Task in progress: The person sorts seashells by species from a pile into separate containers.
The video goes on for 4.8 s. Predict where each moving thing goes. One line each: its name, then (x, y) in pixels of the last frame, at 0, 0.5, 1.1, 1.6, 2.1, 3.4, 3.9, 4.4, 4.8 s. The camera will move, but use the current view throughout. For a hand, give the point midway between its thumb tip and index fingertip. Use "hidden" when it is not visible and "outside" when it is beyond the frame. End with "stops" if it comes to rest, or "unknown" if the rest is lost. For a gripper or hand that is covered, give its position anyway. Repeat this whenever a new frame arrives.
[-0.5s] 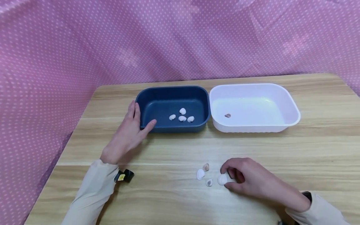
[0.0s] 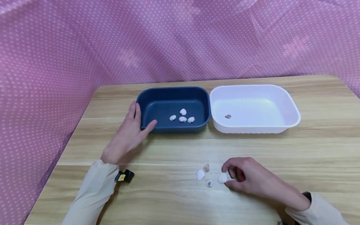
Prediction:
white seashell: (223, 178) (222, 175) (220, 162) (201, 139) (177, 121) (163, 122) stops
right hand: (221, 178) (221, 175) (219, 163) (201, 140) (176, 122) (161, 121) (164, 114) (188, 160) (200, 168)

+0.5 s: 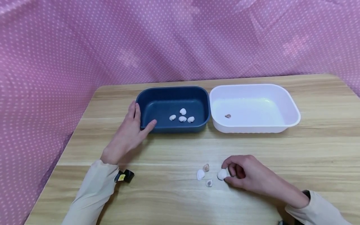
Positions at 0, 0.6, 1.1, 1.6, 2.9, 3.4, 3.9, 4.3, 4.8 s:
white seashell: (222, 174) (220, 162) (200, 139) (177, 121) (163, 122) stops
right hand: (221, 175) (219, 163) (200, 140) (176, 121) (161, 121) (164, 114) (188, 160) (200, 168) (198, 175)

